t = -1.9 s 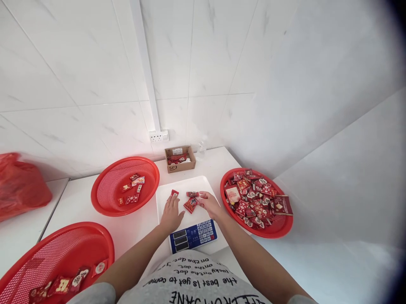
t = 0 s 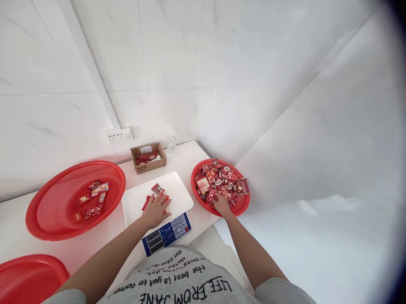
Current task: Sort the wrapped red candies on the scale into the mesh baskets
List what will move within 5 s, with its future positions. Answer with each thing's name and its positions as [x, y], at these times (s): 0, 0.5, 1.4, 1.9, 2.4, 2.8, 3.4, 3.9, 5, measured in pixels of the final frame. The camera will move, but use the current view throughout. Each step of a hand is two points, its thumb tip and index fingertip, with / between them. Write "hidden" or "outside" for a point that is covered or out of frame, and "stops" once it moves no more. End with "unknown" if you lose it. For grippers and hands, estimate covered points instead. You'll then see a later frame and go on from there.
red candy packet with round white emblem: hidden hidden hidden hidden hidden hidden [225, 183] [172, 199] [158, 205]
left hand: [170, 212]/[171, 200] [161, 219]/[161, 207] [157, 225]/[157, 215] [158, 224]/[159, 214] [160, 225]/[160, 214] [159, 226]/[160, 215] [159, 226]/[159, 216] [160, 230]/[160, 219] [159, 229]/[160, 212]

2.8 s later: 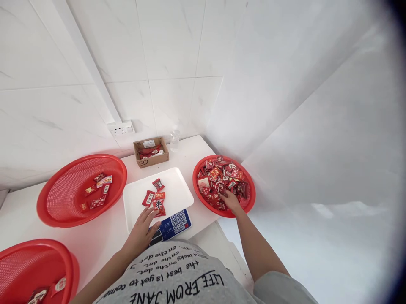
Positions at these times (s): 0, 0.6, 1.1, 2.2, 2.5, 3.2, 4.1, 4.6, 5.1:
red candy packet with round white emblem: hidden [229, 181] [171, 195] [157, 201] [158, 198] [170, 199] [165, 199] stops
left hand: [157, 222]/[159, 211] [157, 222]/[158, 212] [158, 226]/[159, 215] [158, 224]/[160, 207] [157, 223]/[161, 208] [172, 200]/[168, 186] [166, 202]/[168, 192] [167, 201]/[166, 187] [167, 202]/[165, 187]
right hand: [219, 194]/[219, 193] [229, 184]/[230, 179] [179, 195]/[175, 190] [162, 204]/[156, 200] [165, 197]/[161, 198] [224, 202]/[223, 199] [223, 192]/[220, 186] [242, 179]/[241, 177] unknown

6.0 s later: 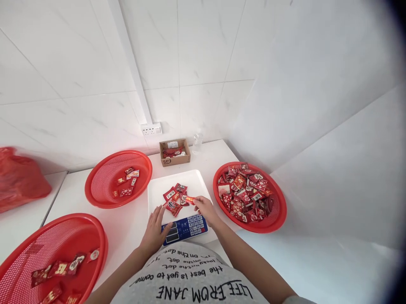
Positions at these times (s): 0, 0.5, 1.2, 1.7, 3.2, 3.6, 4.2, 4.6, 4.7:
red candy packet with white label: [170, 194] [170, 194] [167, 192] [164, 192] hidden [156, 196] stops
red candy packet with black lettering: [174, 206] [173, 209] hidden hidden hidden [174, 190] [167, 196] stops
red candy packet with round white emblem: [183, 199] [183, 199] [183, 199] [183, 199] [178, 202] [172, 209] stops
small orange-red candy: [189, 200] [178, 199] hidden hidden hidden hidden [177, 195] stops
left hand: [169, 223]/[166, 206] [174, 219]/[175, 203] [178, 211]/[181, 196] [178, 212]/[178, 196] [186, 198]/[183, 185] [175, 198]/[175, 187] [178, 214]/[179, 200] [177, 216]/[178, 202] [177, 216]/[178, 203]
right hand: [195, 201]/[192, 202] [185, 213]/[181, 204] [235, 227]/[237, 220] [232, 210]/[233, 205] [233, 208]/[230, 209] [233, 209]/[231, 206] [183, 200]/[182, 193] [189, 198]/[183, 199] [188, 197]/[182, 198]

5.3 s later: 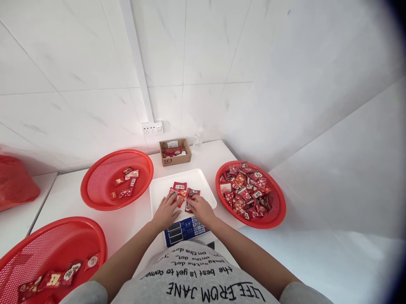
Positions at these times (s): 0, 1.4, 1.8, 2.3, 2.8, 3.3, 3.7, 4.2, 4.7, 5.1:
small orange-red candy: [183, 193] hidden [195, 190] [203, 195] [201, 194] [207, 199] [199, 206] [198, 207] [191, 226] [191, 232]
left hand: [180, 211]/[182, 201] [180, 213]/[183, 199] [183, 202]/[181, 187] [188, 202]/[187, 192] [188, 205]/[186, 190] [176, 205]/[176, 195] [178, 210]/[179, 200] [186, 215]/[187, 207] [193, 228]/[188, 229] [195, 228]/[188, 238]
right hand: [191, 207]/[185, 202] [187, 200]/[182, 203] [198, 196]/[193, 197] [203, 196]/[198, 195] [201, 197]/[196, 191] [207, 201]/[202, 195] [200, 208]/[194, 205] [200, 209]/[195, 204] [191, 232]/[190, 229] [191, 236]/[196, 245]

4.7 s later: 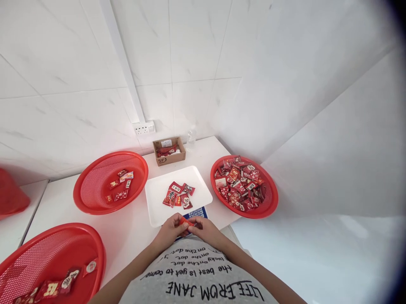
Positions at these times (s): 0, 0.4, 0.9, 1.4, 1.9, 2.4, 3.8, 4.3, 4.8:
small orange-red candy: [188, 222] [187, 228] [193, 227] [191, 224] [186, 211] [183, 207] [181, 208] [183, 206] [186, 208]
left hand: [189, 223]/[184, 225] [191, 224]/[185, 233] [190, 220]/[188, 228] [183, 216]/[183, 201] [182, 215]/[182, 200] [181, 216]/[181, 200] [178, 206]/[182, 206] [181, 204]/[185, 206] [184, 202]/[187, 205]
right hand: [188, 228]/[187, 225] [188, 231]/[194, 240] [188, 230]/[193, 237] [188, 225]/[190, 231] [186, 214]/[183, 211] [184, 210]/[181, 208] unknown

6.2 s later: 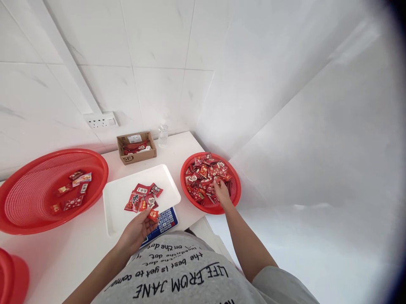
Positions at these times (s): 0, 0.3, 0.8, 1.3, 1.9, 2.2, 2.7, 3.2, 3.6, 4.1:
small orange-red candy: [154, 216] [155, 217] [152, 219] [156, 228] hidden hidden hidden hidden hidden hidden
small red candy: hidden hidden [205, 187] [178, 212] [189, 198] [208, 196] [202, 196] stops
red mesh basket: [52, 191] [52, 191] [52, 191] [52, 191] [52, 191] [51, 192] [49, 206] [49, 213] [48, 217] hidden
left hand: [152, 209]/[154, 213] [153, 210]/[156, 213] [149, 212]/[152, 216] [155, 220]/[155, 223] [96, 216]/[93, 206] [75, 220]/[71, 214] [37, 242]/[39, 246] [12, 247]/outside [9, 254]/outside unknown
right hand: [213, 181]/[211, 180] [200, 200]/[201, 191] [203, 190]/[205, 194] [177, 202]/[177, 210] [183, 195]/[185, 196] [203, 194]/[204, 194] [199, 196]/[200, 194] stops

